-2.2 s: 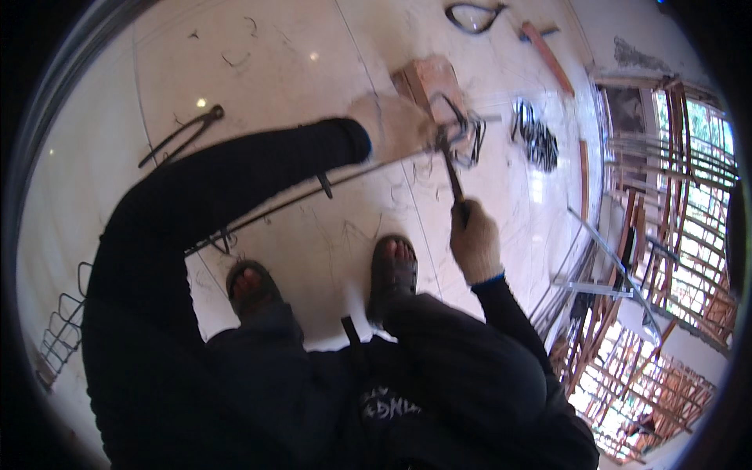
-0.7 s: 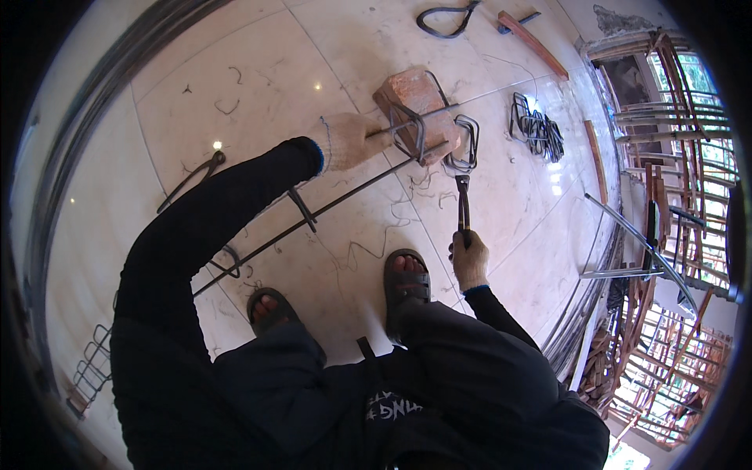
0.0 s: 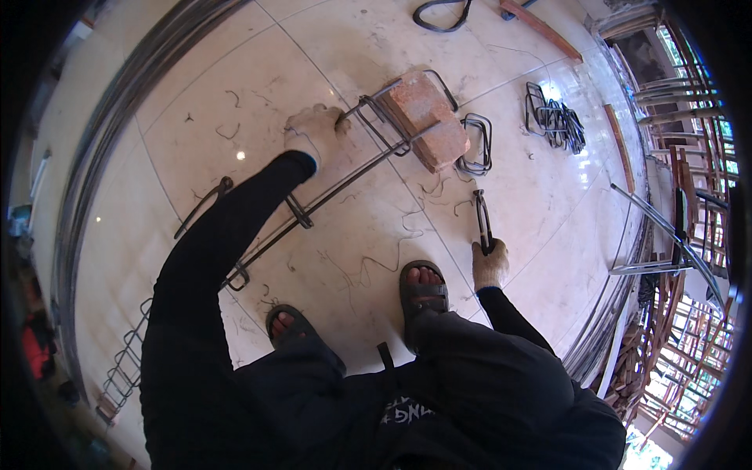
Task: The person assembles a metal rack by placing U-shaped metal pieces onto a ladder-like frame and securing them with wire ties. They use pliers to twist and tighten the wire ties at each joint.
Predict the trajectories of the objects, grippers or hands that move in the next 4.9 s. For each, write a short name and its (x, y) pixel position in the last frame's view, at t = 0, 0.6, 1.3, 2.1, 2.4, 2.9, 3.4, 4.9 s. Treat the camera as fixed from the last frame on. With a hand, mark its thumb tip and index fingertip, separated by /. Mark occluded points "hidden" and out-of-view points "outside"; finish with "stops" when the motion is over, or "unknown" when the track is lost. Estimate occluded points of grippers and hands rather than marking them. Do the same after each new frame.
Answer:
ladder-like rebar frame: (270, 229) (263, 205) (220, 259) (259, 220) (258, 213) (257, 211) (288, 232) (293, 234)
rectangular steel stirrup: (297, 210) (287, 190) (301, 169) (285, 195) (278, 187) (277, 184) (300, 219) (302, 224)
left hand: (348, 121)/(333, 119) (405, 156)/(391, 145) (415, 139)/(409, 132) (390, 150)/(383, 130) (373, 121)/(381, 96) (366, 107)/(368, 92) (366, 109)/(359, 113) (361, 120)/(366, 97)
right hand: (474, 245)/(490, 242) (418, 151)/(414, 136) (422, 140)/(422, 132) (418, 152)/(412, 143) (413, 162)/(412, 145) (415, 161)/(418, 152) (413, 161)/(419, 148) (428, 158)/(428, 139)

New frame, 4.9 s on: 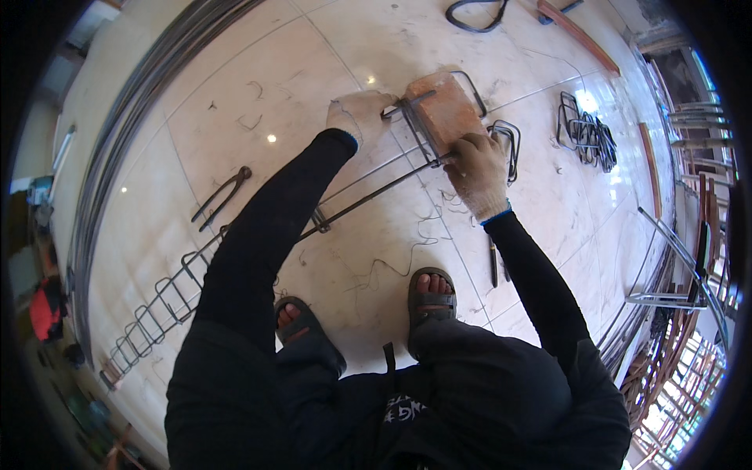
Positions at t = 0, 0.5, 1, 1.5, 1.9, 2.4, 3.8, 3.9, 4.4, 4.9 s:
long steel pincers with yellow-trimmed handles: (495, 258) (495, 258) (495, 258) (495, 258) (495, 258) (495, 258) (394, 187) (317, 181) (234, 192) (264, 178)
ladder-like rebar frame: (305, 230) (247, 243) (247, 243) (247, 243) (233, 251) (237, 244) (251, 244) (250, 245) (257, 242) (261, 239)
rectangular steel stirrup: (318, 219) (312, 199) (320, 198) (323, 194) (330, 199) (349, 193) (334, 188) (332, 185) (335, 184) (342, 183)
left hand: (386, 118)/(394, 95) (294, 208)/(279, 162) (335, 226)/(296, 163) (312, 211)/(283, 174) (290, 180)/(290, 178) (292, 180)/(292, 178) (368, 218)/(348, 217) (364, 208)/(348, 212) (360, 206)/(355, 209) (361, 211)/(356, 212)
right hand: (453, 164)/(454, 145) (380, 223)/(374, 202) (375, 273)/(370, 256) (356, 204)/(348, 190) (311, 175)/(312, 169) (316, 173)/(318, 170) (437, 219)/(431, 198) (380, 170)/(375, 155) (294, 155)/(303, 149) (323, 151)/(331, 143)

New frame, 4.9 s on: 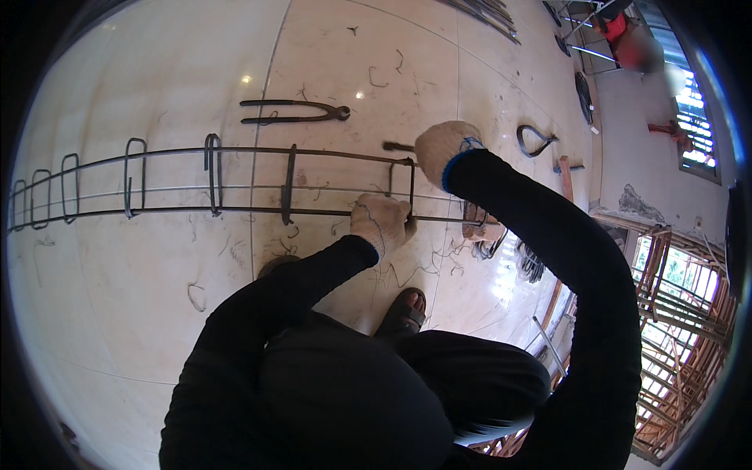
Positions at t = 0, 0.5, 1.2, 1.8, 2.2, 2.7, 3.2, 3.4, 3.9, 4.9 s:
long steel pincers with yellow-trimmed handles: (411, 149) (474, 144) (452, 293) (472, 298) stops
ladder-like rebar frame: (305, 183) (307, 184) (306, 183) (316, 180) (321, 183) (306, 184) (291, 179) stops
thin tie wire: (400, 279) (400, 279) (400, 279) (400, 279) (400, 279) (365, 283) hidden hidden hidden (381, 265)
left hand: (410, 220)/(398, 217) (409, 223)/(392, 219) (390, 221)/(374, 205) (394, 221)/(382, 207) (389, 204)/(379, 192) (361, 155)/(354, 147) (371, 169)/(372, 146) (427, 263)/(420, 236) (380, 246)/(385, 237) (367, 166)/(383, 172)
right hand: (434, 162)/(436, 160) (488, 174)/(487, 165) (433, 305)/(450, 304) (462, 224)/(477, 217) (465, 227)/(480, 219) (374, 282)/(379, 268) (431, 258)/(429, 246) (411, 271)/(402, 270) (398, 261)/(390, 279) (393, 286)/(385, 289)

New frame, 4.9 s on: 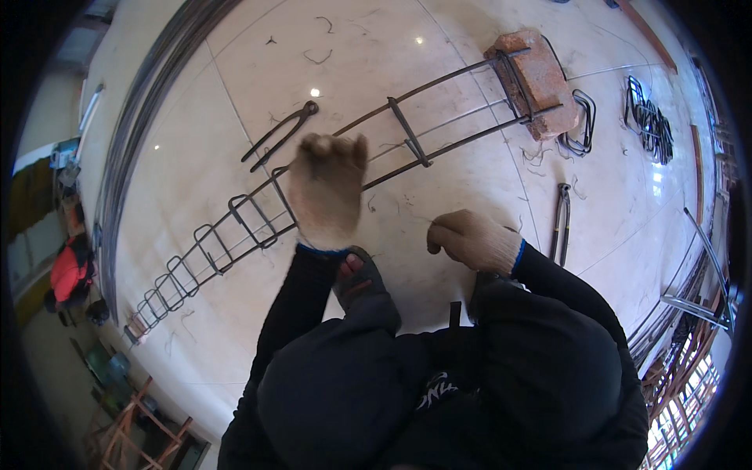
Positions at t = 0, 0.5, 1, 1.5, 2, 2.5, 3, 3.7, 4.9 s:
thin tie wire: (423, 220) (428, 190) (419, 189) (421, 187) (424, 183) (419, 194) hidden hidden (450, 257)
left hand: (308, 156)/(333, 147) (415, 181)/(416, 175) (393, 168)/(399, 168) (370, 160)/(379, 158) (394, 182)/(389, 156) (388, 169)/(406, 174) (305, 139)/(286, 137) (248, 168)/(276, 197) (356, 292)/(344, 262)
right hand: (436, 241)/(434, 245) (432, 219)/(431, 236) (434, 221)/(434, 233) (442, 198)/(453, 202) (442, 196)/(449, 197) (429, 216)/(434, 216) (471, 191)/(464, 191) (429, 191)/(444, 183) (538, 223)/(535, 215)

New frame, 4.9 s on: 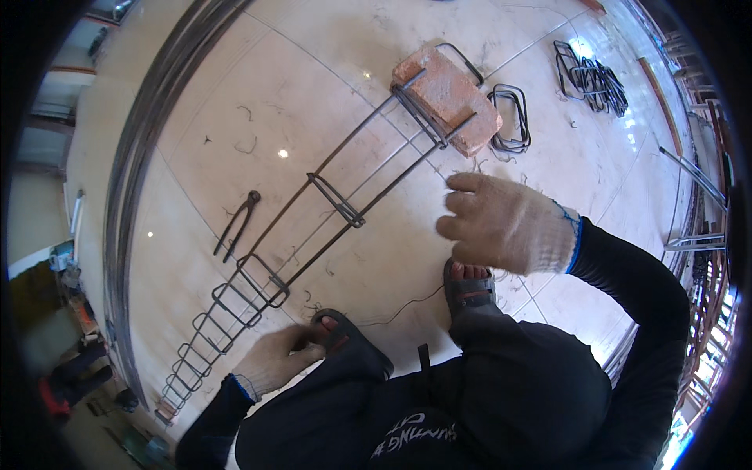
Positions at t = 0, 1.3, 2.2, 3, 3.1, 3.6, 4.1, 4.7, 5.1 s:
thin tie wire: (405, 305) (389, 229) (405, 286) (376, 217) (375, 215) (364, 219) (359, 224) stops
left hand: (325, 357)/(314, 331) (350, 244)/(345, 235) (385, 271)/(387, 263) (343, 212)/(336, 194) (347, 208)/(340, 189) (352, 199)/(349, 190) (348, 219)/(343, 210) (355, 219)/(345, 205) (353, 220)/(351, 216)
right hand: (476, 253)/(469, 247) (407, 242)/(397, 234) (447, 308)/(428, 307) (389, 237)/(385, 243) (385, 233)/(382, 238) (380, 235)/(376, 232) (373, 239)/(370, 238) stops

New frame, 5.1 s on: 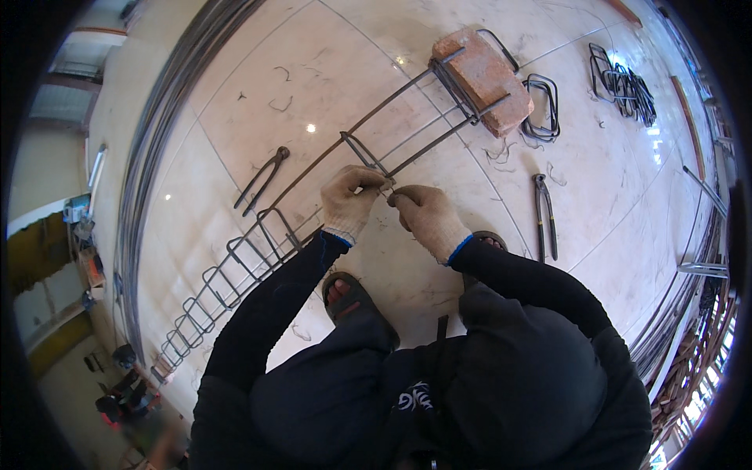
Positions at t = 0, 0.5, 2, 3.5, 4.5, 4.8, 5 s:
left hand: (383, 184)/(381, 180) (384, 177)/(382, 172) (387, 175)/(380, 171) (374, 160)/(375, 166) (379, 193)/(382, 183) stops
right hand: (399, 200)/(393, 204) (383, 206)/(378, 199) (375, 181)/(390, 185) (370, 192)/(355, 192) (374, 203)/(369, 201) stops

